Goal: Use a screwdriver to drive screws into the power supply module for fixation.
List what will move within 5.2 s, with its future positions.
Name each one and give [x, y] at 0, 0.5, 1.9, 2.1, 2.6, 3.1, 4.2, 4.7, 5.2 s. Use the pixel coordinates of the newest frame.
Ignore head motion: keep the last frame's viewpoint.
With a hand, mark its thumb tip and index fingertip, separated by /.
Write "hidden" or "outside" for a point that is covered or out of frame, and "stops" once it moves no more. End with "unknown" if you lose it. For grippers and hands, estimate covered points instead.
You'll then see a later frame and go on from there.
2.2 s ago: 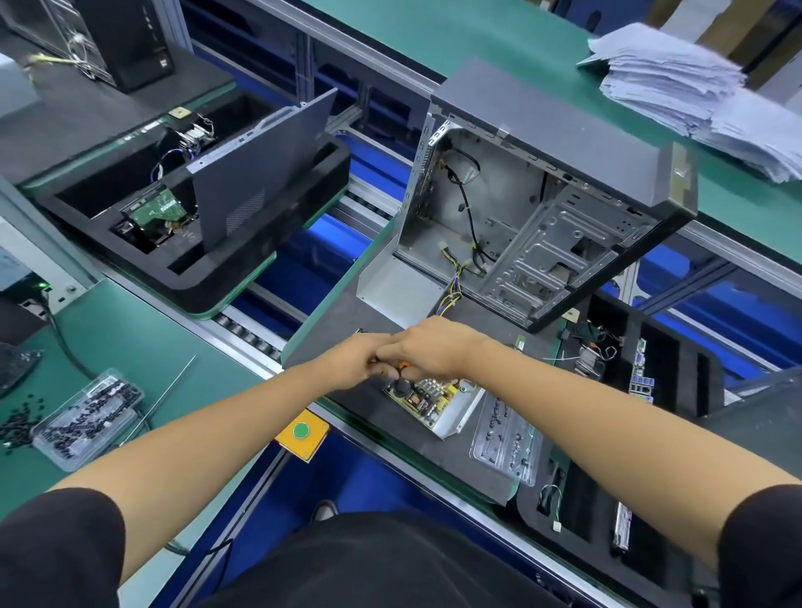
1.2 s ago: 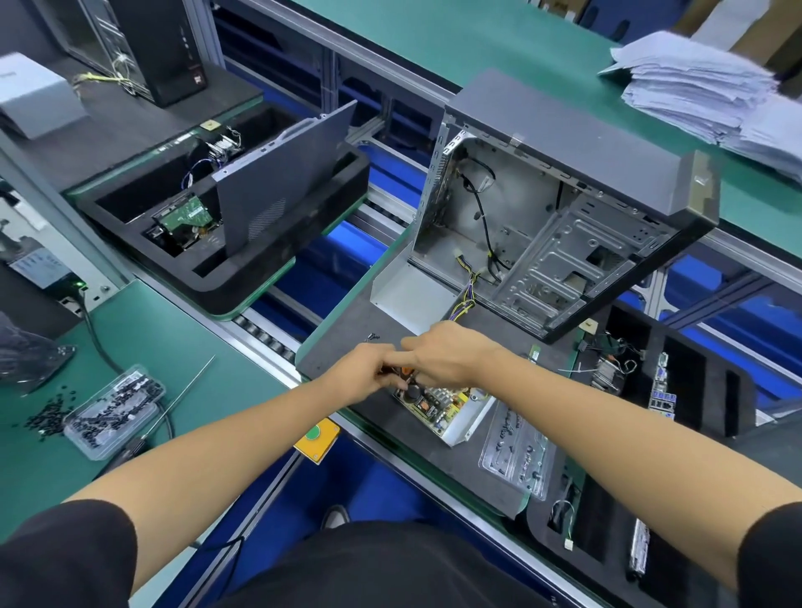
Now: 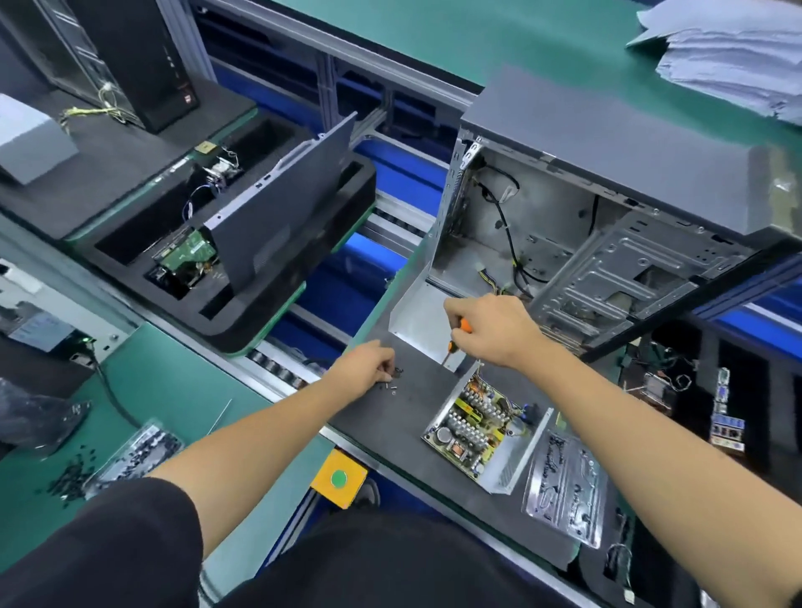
orange and black screwdriver: [459, 336] [478, 326] [525, 331] [527, 327] [518, 316] [515, 313] [584, 348] [601, 373] [584, 373]
open power supply module with yellow wires: [482, 430] [482, 430] [482, 430] [482, 430] [482, 430] [482, 430] [464, 426] [459, 423] [488, 431]
small metal screw: [392, 372] [407, 351] [474, 365] [474, 357] [469, 336] [473, 341] [553, 364] [571, 392] [560, 392]
left hand: [386, 376]/[386, 371] [413, 353]/[413, 353] [466, 364]/[470, 363] [464, 357]/[468, 356] [463, 339]/[464, 338] [462, 343]/[468, 339] [502, 328]/[509, 319] [507, 336]/[505, 322] [513, 340]/[496, 334]
right hand: [461, 332]/[466, 330] [484, 320]/[485, 318] [544, 323]/[539, 318] [546, 321]/[541, 316] [536, 311]/[540, 309] [536, 308]/[538, 306] [600, 343]/[597, 342] [618, 367]/[612, 365] [599, 366]/[594, 365]

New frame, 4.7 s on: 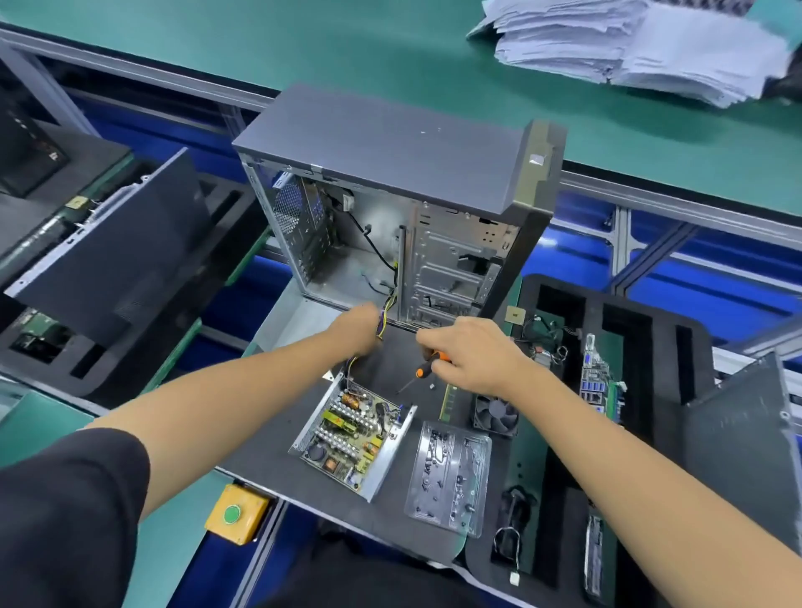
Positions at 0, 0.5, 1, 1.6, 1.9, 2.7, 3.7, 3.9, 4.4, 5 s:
orange and black screwdriver: [427, 367] [414, 370] [409, 360] [402, 351] [394, 350] [374, 349] [359, 354] [356, 353] [353, 352] [354, 359]
open power supply module with yellow wires: [350, 435] [364, 440] stops
left hand: [373, 341]/[369, 328] [362, 347]/[347, 344] [372, 340]/[360, 330] [360, 353]/[343, 334] [363, 370]/[344, 340] [322, 385]/[266, 409] [350, 370]/[352, 360] [359, 362]/[356, 357] [365, 372]/[350, 371] [369, 376]/[365, 352]
right hand: [440, 359]/[439, 357] [425, 360]/[425, 359] [418, 354]/[419, 352] [411, 344]/[412, 343] [402, 344]/[404, 341] [381, 342]/[382, 342] [364, 346]/[364, 344] [351, 346]/[349, 348] [355, 351]/[329, 335] [356, 358]/[339, 348]

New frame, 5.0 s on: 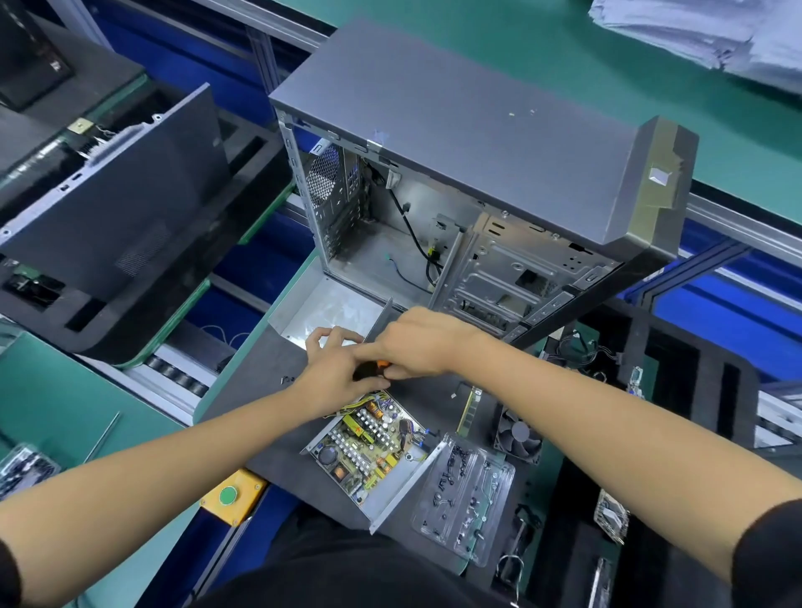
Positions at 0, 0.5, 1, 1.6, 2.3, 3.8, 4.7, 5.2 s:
left hand: [392, 385]/[389, 356] [387, 382]/[371, 376] [384, 384]/[379, 375] [378, 382]/[363, 388] [379, 382]/[373, 382] [380, 383]/[369, 385] [379, 383]/[364, 390] [375, 385]/[363, 390]
right hand: [381, 365]/[363, 351] [377, 365]/[365, 350] [379, 364]/[361, 348] [371, 367]/[377, 346] [381, 358]/[357, 353] [381, 363]/[354, 354] [370, 378]/[359, 350] [371, 372]/[368, 349]

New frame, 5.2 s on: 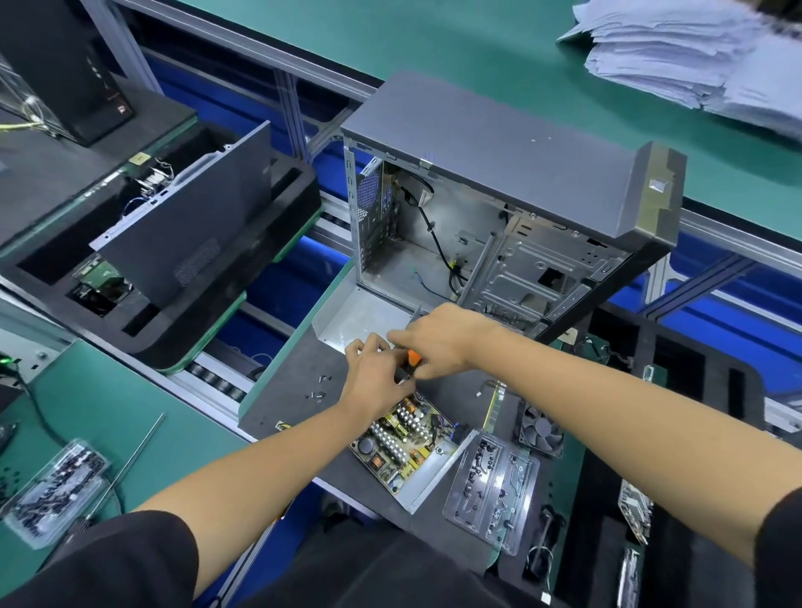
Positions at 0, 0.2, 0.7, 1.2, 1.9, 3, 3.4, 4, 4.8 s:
small metal screw: hidden hidden hidden hidden hidden [306, 392] [358, 370] [401, 371] [404, 371]
left hand: [409, 379]/[400, 382] [411, 376]/[404, 382] [411, 375]/[401, 379] [413, 376]/[406, 377] [414, 379]/[400, 366] [306, 398]/[300, 394] [357, 376]/[349, 370] [400, 374]/[393, 367] [402, 377]/[398, 372]
right hand: [411, 361]/[407, 342] [413, 353]/[405, 343] [410, 354]/[414, 344] [412, 362]/[407, 341] [401, 361]/[405, 343] [419, 360]/[397, 343] [419, 363]/[398, 338] [409, 352]/[428, 348] [410, 354]/[425, 328]

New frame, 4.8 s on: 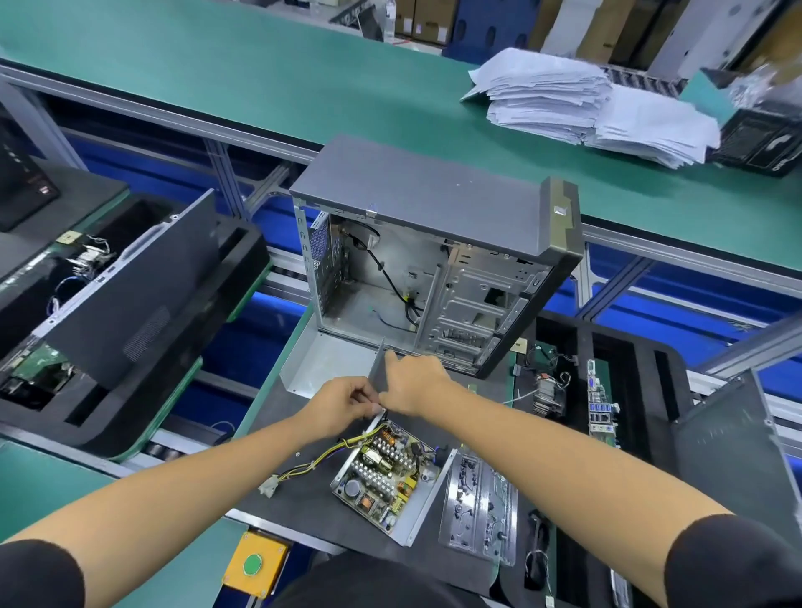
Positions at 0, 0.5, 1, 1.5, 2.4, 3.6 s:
orange and black screwdriver: hidden [382, 395] [387, 401] [403, 361] [421, 355] [453, 360]
small metal screw: [378, 405] [381, 412] [383, 415] [384, 400] [397, 393] [419, 391]
left hand: [377, 412]/[374, 408] [380, 420]/[373, 414] [381, 419]/[376, 413] [381, 406]/[377, 400] [389, 395]/[391, 393] [410, 391]/[415, 389]
right hand: [382, 387]/[392, 360] [380, 387]/[388, 377] [385, 383]/[387, 373] [415, 341]/[414, 340] [434, 337]/[433, 333] [466, 345]/[469, 341]

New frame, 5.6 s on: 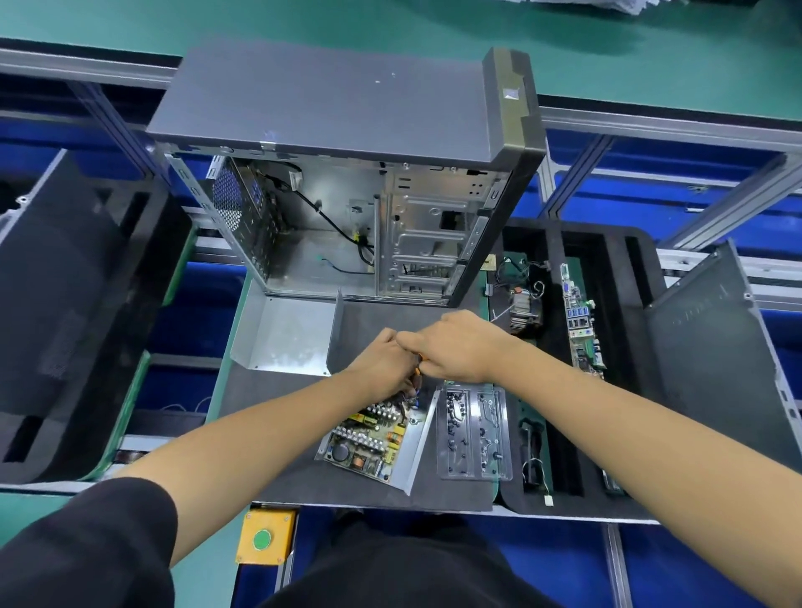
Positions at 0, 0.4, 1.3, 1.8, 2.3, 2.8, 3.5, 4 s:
orange and black screwdriver: [417, 369] [416, 371] [418, 377] [422, 360] [434, 350] [433, 340] [430, 344] [429, 349]
left hand: [414, 373]/[415, 374] [405, 381]/[398, 384] [411, 369]/[411, 383] [417, 367]/[412, 383] [411, 383]/[416, 375] stops
right hand: [424, 354]/[414, 346] [420, 358]/[415, 351] [422, 365]/[422, 356] [430, 356]/[430, 345] [435, 342]/[440, 333] [439, 330]/[445, 322] [438, 334]/[442, 326] [435, 338]/[438, 332]

